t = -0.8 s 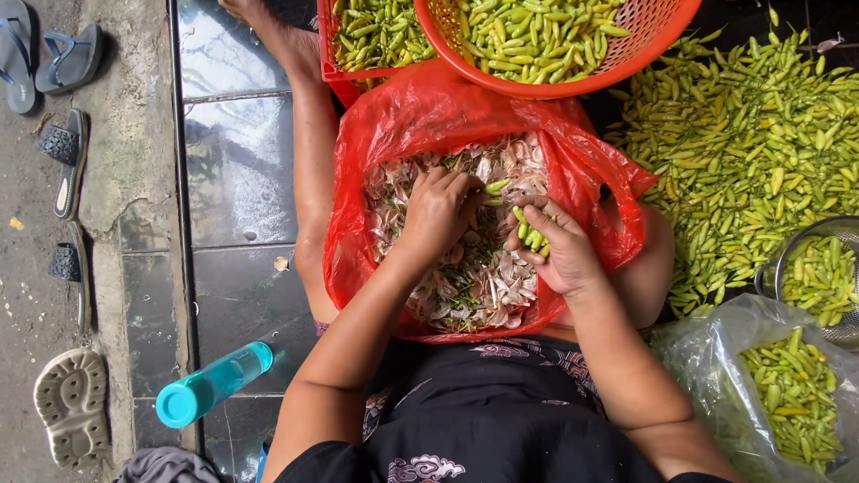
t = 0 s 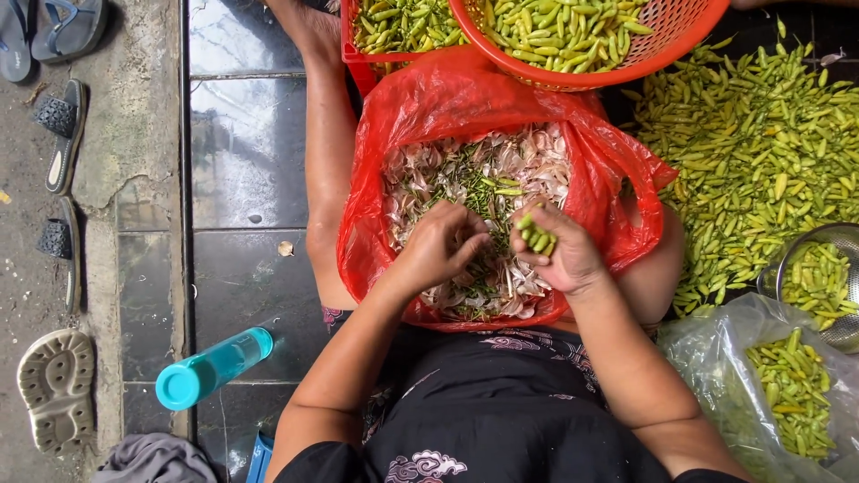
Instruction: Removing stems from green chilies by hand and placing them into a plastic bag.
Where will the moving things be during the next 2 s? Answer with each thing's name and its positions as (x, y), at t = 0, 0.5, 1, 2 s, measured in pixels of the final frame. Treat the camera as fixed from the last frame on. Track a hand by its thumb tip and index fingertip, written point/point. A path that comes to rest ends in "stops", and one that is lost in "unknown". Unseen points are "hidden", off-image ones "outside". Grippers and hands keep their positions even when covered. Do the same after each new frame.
handful of green chilies: (536, 236) (562, 233) (524, 229) (566, 232)
left hand: (484, 238)/(479, 231) (509, 196)/(512, 184) (491, 206)/(483, 216) (475, 200)/(481, 200)
right hand: (534, 209)/(525, 214) (561, 205)/(557, 207) (495, 230)/(502, 213) (566, 208)/(556, 206)

